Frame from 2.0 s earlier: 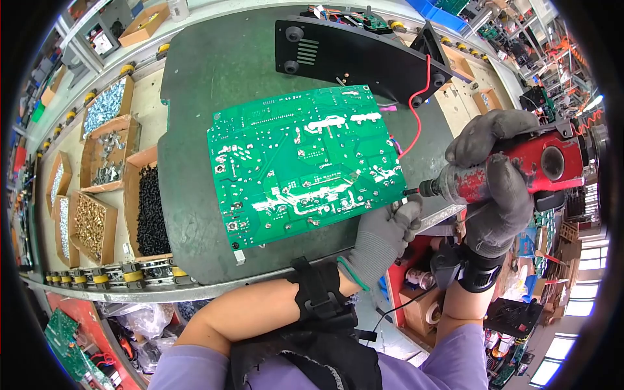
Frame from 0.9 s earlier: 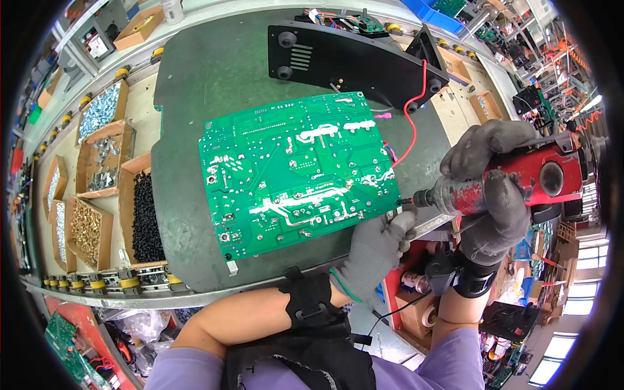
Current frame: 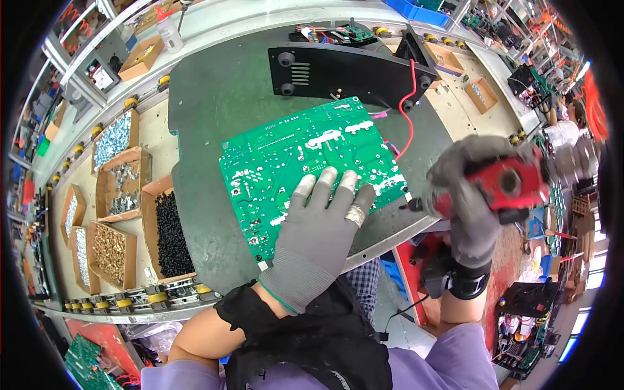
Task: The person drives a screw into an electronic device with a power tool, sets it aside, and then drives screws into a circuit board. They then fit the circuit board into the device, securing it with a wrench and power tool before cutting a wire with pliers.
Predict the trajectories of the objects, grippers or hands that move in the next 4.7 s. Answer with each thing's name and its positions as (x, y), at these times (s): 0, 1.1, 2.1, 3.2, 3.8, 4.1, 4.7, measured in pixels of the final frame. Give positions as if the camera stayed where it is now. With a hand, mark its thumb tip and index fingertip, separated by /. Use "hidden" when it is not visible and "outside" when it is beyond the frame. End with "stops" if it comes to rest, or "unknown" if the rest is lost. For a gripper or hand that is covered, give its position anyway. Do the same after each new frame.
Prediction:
large green circuit board: (310, 174) (317, 174) (141, 186) (272, 121) stops
black metal device chassis: (351, 71) (351, 71) (354, 187) (352, 142) stops
red pneumatic screwdriver: (492, 187) hidden (500, 212) (500, 212) (498, 211) (497, 212) (439, 251)
left hand: (346, 219)/(367, 187) (255, 173)/(250, 155) (96, 206)/(104, 188) (196, 257)/(196, 229) (172, 237)/(173, 231) (172, 226)/(175, 221) (224, 231)/(224, 221)
right hand: (448, 183)/(466, 143) (461, 135)/(467, 112) (389, 209)/(369, 208) (416, 213)/(418, 190) (500, 230)/(508, 215) (507, 225)/(499, 205) (443, 258)/(446, 241)

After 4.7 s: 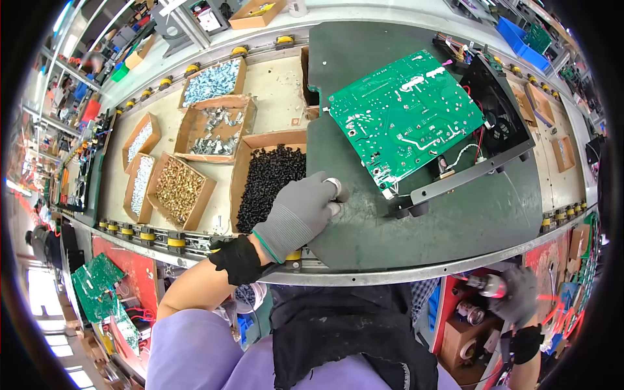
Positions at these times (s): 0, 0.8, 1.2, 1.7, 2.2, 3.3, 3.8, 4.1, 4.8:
large green circuit board: (406, 119) (406, 119) (406, 119) (406, 119) (404, 116) (416, 114) stops
red pneumatic screwdriver: (497, 287) (395, 270) (399, 271) (411, 276) (434, 293) (446, 279) (448, 282) (449, 280) (448, 285)
small black screw: hidden (345, 207) (349, 207) (373, 216) (401, 219) (421, 207) stops
left hand: (336, 207)/(338, 197) (336, 189)/(345, 195) (337, 189)/(354, 193) (368, 198)/(373, 209) (375, 131)/(391, 131) (414, 130)/(419, 127) (414, 132)/(421, 131) (418, 135)/(425, 129) (420, 138)/(428, 136)
right hand: (496, 295)/(504, 280) (379, 297)/(403, 261) (382, 298)/(407, 263) (391, 303)/(415, 271) (415, 324)/(430, 289) (419, 325)/(444, 272) (420, 318)/(455, 270) (423, 313)/(456, 268) (421, 326)/(444, 279)

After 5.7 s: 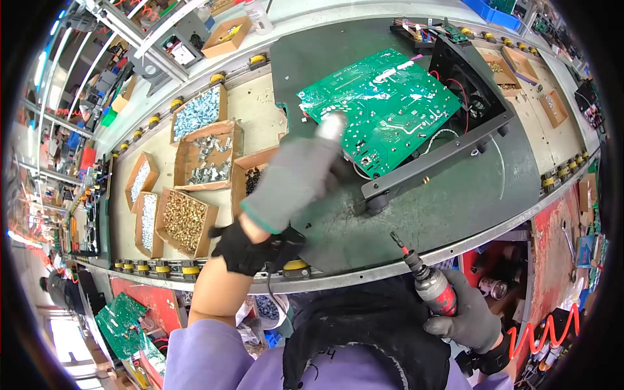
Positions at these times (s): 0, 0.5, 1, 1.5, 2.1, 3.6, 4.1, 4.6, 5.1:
large green circuit board: (382, 109) (382, 109) (382, 109) (382, 109) (382, 109) (395, 102) (416, 96) (414, 103) (404, 109)
red pneumatic screwdriver: (433, 290) (419, 283) (413, 280) (391, 272) (395, 272) (525, 200) (521, 202) (525, 192) (556, 228)
small black screw: (308, 225) (313, 223) (318, 221) (322, 218) (326, 217) (503, 153) (498, 158) (498, 151) hidden
left hand: (333, 139)/(326, 163) (313, 230)/(310, 222) (307, 209)/(306, 205) (304, 208)/(322, 205) (314, 203)/(329, 209) (383, 43)/(372, 54) (402, 43)/(391, 49) (404, 47)/(392, 53) (373, 61)/(348, 82)
right hand: (422, 331)/(436, 280) (409, 326)/(421, 270) (401, 324)/(413, 264) (379, 316)/(392, 256) (385, 314)/(398, 257) (511, 222)/(529, 193) (505, 225)/(527, 190) (511, 211)/(535, 177) (544, 240)/(562, 229)

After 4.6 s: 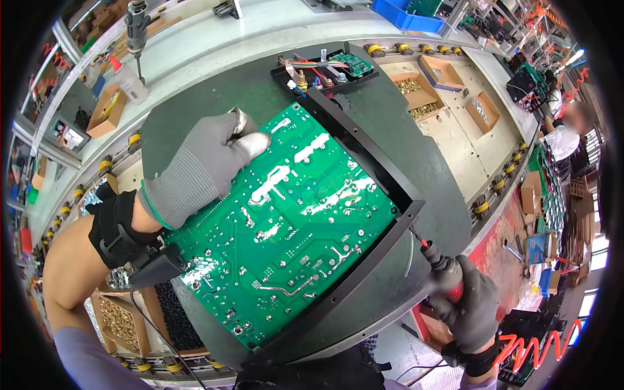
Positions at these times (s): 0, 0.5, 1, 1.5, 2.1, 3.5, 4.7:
large green circuit board: (283, 222) (274, 223) (414, 294) (368, 319) (187, 261) (190, 195) (190, 195)
black metal device chassis: (371, 258) (371, 258) (363, 305) (305, 320) (152, 272) (169, 243) (169, 243)
red pneumatic screwdriver: (446, 274) (494, 261) (500, 281) stops
black front panel with small board and wires: (325, 71) (325, 71) (325, 71) (325, 71) (325, 71) (390, 272) (368, 336)
left hand: (262, 140)/(250, 148) (222, 174)/(207, 194) (244, 339)/(250, 281) (254, 374)/(231, 327) (220, 362)/(161, 311) (328, 358)/(316, 325) (327, 295)/(322, 289)
right hand: (425, 301)/(460, 258) (480, 276)/(503, 260) (470, 259)/(485, 216) (428, 224)/(410, 149) (340, 173)/(356, 128) (446, 279)/(436, 265) (435, 328)/(431, 300)

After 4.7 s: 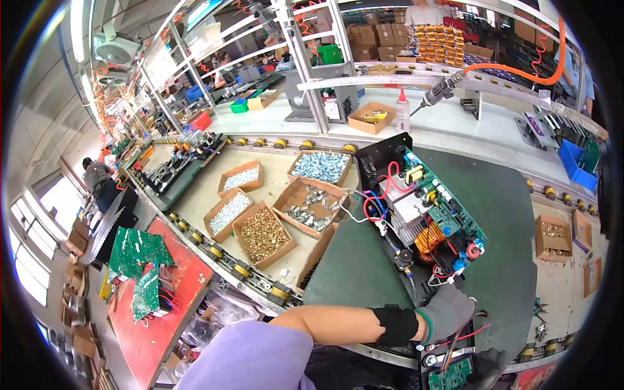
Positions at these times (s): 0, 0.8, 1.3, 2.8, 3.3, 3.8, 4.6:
black front panel with small board and wires: (450, 363) (457, 353) (462, 354) (464, 297) (464, 298) (475, 300) (469, 292)
left hand: (456, 316)/(457, 309) (463, 330)/(461, 322) (475, 329)/(463, 326) (409, 306)/(425, 290) (430, 335)/(442, 309) (428, 335)/(434, 314) (400, 286)/(408, 279)
right hand: (488, 383)/(500, 360) (517, 356)/(497, 350) (521, 357)/(504, 362) (560, 274)/(563, 254) (554, 276)/(547, 252) (519, 279)/(516, 267) (497, 304)/(481, 281)

